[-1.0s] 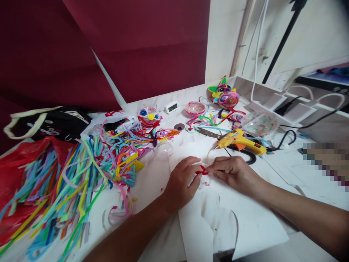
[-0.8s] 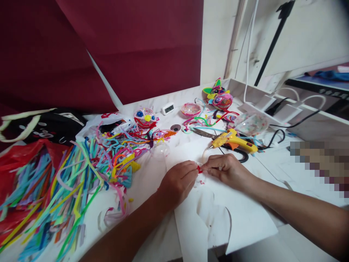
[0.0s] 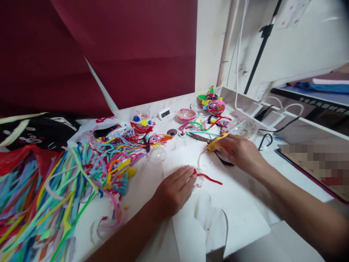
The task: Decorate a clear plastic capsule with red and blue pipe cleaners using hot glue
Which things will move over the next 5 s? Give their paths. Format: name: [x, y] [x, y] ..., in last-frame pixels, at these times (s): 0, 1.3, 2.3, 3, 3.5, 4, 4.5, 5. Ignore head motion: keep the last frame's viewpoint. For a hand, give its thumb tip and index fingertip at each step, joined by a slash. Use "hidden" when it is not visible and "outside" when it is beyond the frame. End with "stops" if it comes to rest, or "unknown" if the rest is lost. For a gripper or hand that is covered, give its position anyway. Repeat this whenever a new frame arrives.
yellow hot glue gun: [222, 140] hidden [228, 174] [232, 172] [232, 177] [233, 177] [234, 172] [234, 179]
clear plastic capsule half: [196, 179] [191, 173] stops

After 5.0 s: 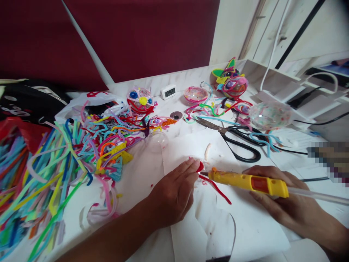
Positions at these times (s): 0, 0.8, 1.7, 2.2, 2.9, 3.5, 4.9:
yellow hot glue gun: [254, 183] [256, 179] [255, 176] [252, 171] [251, 151] [257, 148] [257, 148]
red pipe cleaner: [207, 178] [207, 179] [208, 179] [206, 180] [207, 183] [203, 177] [201, 169]
clear plastic capsule half: [198, 170] [197, 171] [198, 170] [198, 172] [198, 177] [199, 176] [201, 178]
right hand: [254, 190]/[247, 178] [255, 187]/[250, 180] [255, 183]/[250, 178] [253, 183]/[250, 177] [249, 172]/[246, 163] [214, 183]/[211, 183] [200, 158]/[205, 161]

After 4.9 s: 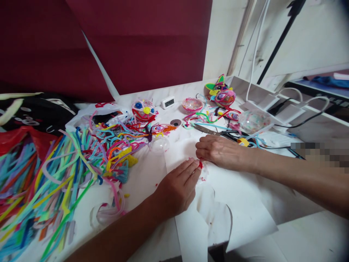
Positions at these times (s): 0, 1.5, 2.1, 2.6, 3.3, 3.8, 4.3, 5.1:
red pipe cleaner: [200, 165] [196, 168] [194, 172] [198, 172] [196, 170] [200, 169] [203, 167] [203, 169]
clear plastic capsule half: [201, 172] [196, 173] [194, 178] [198, 181] [196, 178] stops
left hand: [192, 185]/[204, 170] [199, 182]/[191, 162] [193, 188]/[203, 168] [194, 182]/[201, 174] [194, 183]/[201, 174] [196, 185]/[203, 175] [194, 184]/[203, 176] [192, 183]/[202, 176]
right hand: [199, 157]/[203, 160] [201, 164]/[203, 166] [208, 174]/[205, 177] [203, 173]/[205, 176] [199, 166]/[204, 171] [210, 161]/[205, 160] [245, 158]/[246, 152] [246, 153]/[250, 142]

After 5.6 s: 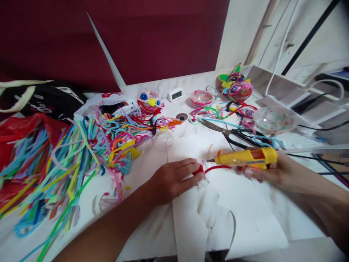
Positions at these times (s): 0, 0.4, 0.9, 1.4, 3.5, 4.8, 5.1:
yellow hot glue gun: [250, 157] [249, 162] [246, 163] [248, 166] [246, 164] [244, 142] [250, 141]
right hand: [245, 174]/[236, 165] [244, 181]/[238, 173] [242, 182]/[236, 174] [243, 184]/[239, 178] [240, 179]/[239, 176] [248, 149]/[254, 146] [228, 187]/[220, 170]

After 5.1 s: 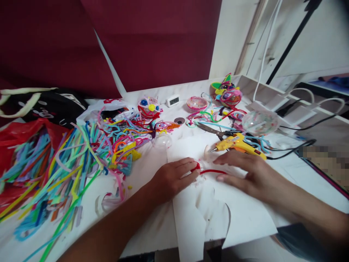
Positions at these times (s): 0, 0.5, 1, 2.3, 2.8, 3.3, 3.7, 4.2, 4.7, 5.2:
red pipe cleaner: [203, 172] [200, 168] [198, 167] [199, 165] [197, 167] [194, 168] [192, 168] [197, 165] stops
clear plastic capsule half: [198, 175] [199, 175] [199, 174] [197, 174] [196, 174] [194, 174] stops
left hand: [194, 180]/[202, 174] [195, 180]/[202, 174] [195, 180]/[203, 174] [196, 181]/[203, 173] [196, 180]/[200, 169] [197, 187]/[196, 164] [192, 185]/[195, 164] [191, 181]/[200, 169] stops
right hand: [221, 178]/[215, 165] [210, 164]/[208, 171] [203, 159]/[205, 167] [197, 154]/[200, 160] [199, 157]/[198, 162] [203, 159]/[199, 164] [204, 162]/[201, 166] [203, 162]/[202, 166] [204, 160]/[199, 165] [198, 161]/[190, 163]

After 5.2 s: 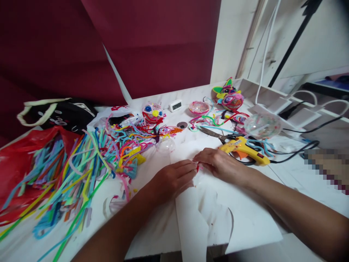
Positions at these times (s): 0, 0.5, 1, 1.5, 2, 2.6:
red pipe cleaner: [197, 167] [198, 166] [198, 171] [199, 169] [199, 175] [199, 176]
left hand: [195, 186]/[201, 174] [193, 186]/[199, 173] [187, 184]/[199, 179] [184, 184]/[200, 176] [188, 186]/[200, 178] [192, 184]/[198, 179]
right hand: [200, 165]/[192, 167] [202, 166]/[193, 164] [203, 169]/[196, 164] [202, 168]/[200, 170] [217, 161]/[213, 157] [244, 153]/[247, 154]

